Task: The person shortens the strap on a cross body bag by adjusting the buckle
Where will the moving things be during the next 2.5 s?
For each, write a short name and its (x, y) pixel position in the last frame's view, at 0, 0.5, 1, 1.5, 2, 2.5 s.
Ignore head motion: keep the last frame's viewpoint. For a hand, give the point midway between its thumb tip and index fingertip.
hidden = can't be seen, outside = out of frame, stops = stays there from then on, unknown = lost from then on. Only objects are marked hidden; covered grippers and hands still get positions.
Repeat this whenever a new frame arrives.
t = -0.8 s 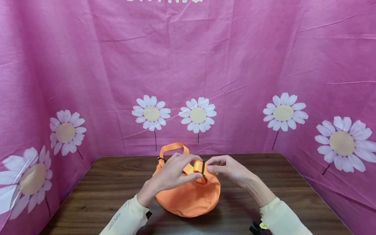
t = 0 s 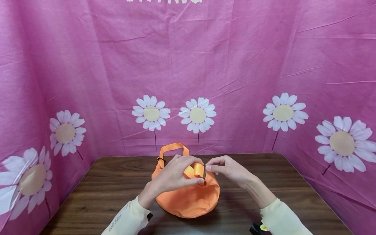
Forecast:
orange crossbody bag: (187, 194) (187, 194) (188, 193) (191, 193) (208, 191) (222, 176)
left hand: (207, 175) (209, 179) (206, 175) (210, 170) (179, 147) (149, 143)
right hand: (209, 172) (212, 171) (215, 169) (218, 167) (244, 152) (266, 148)

